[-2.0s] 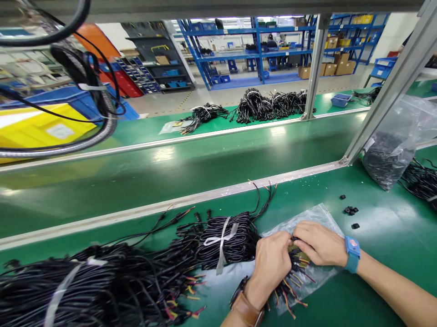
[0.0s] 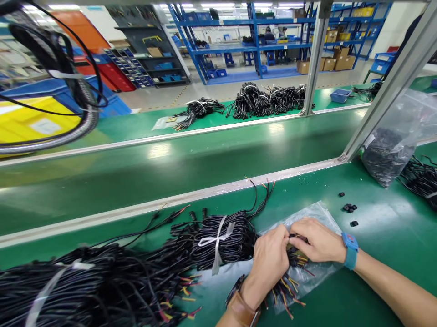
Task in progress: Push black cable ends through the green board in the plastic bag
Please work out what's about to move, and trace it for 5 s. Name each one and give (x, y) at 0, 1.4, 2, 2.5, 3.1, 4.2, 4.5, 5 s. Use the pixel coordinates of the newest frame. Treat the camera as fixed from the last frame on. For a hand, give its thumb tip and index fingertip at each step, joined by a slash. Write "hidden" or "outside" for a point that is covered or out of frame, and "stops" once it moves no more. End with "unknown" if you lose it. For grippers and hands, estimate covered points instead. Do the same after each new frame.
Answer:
black cable with stripped colored ends: (289, 236) (286, 235) (285, 237) (285, 234) (284, 237) (290, 252) hidden hidden
small black plastic connector: (341, 194) (341, 194) (341, 194) (341, 194) (341, 194) (328, 193) (325, 192) (310, 206)
left hand: (282, 239)/(286, 246) (281, 236)/(285, 242) (278, 239)/(283, 244) (280, 235)/(284, 242) (277, 238)/(282, 244) (284, 242)/(282, 257) (278, 232)/(281, 237) (272, 239)/(281, 239)
right hand: (291, 240)/(296, 244) (292, 239)/(295, 241) (290, 240)/(292, 245) (290, 239)/(289, 239) (288, 240)/(290, 243) (341, 196)/(338, 197) (326, 196)/(322, 194) (308, 209)/(307, 209)

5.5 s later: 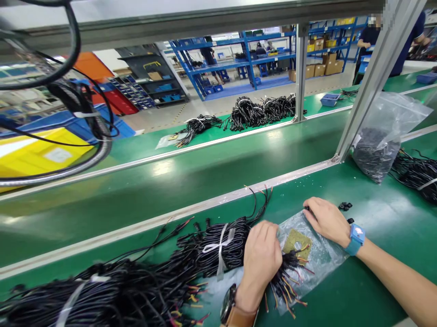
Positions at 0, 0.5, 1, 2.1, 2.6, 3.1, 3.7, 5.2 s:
small black plastic connector: (307, 208) (303, 214) (302, 213) hidden (303, 230) (302, 232) (305, 226) (303, 216)
black cable with stripped colored ends: (266, 207) (266, 207) (277, 223) (278, 228) (283, 234) (284, 236) (284, 236) (282, 226)
left hand: (271, 238)/(279, 231) (275, 228)/(265, 221) (264, 227)/(271, 227) (275, 239)/(281, 244) (278, 237)/(282, 246) (281, 237)/(283, 244) (277, 237)/(281, 246) (279, 233)/(281, 243)
right hand: (305, 210)/(305, 211) (302, 216)/(301, 217) (301, 215)/(301, 216) (296, 244)/(296, 245) (298, 233)/(296, 233) (298, 239)/(297, 238) (299, 228)/(300, 229) (293, 220)/(293, 217)

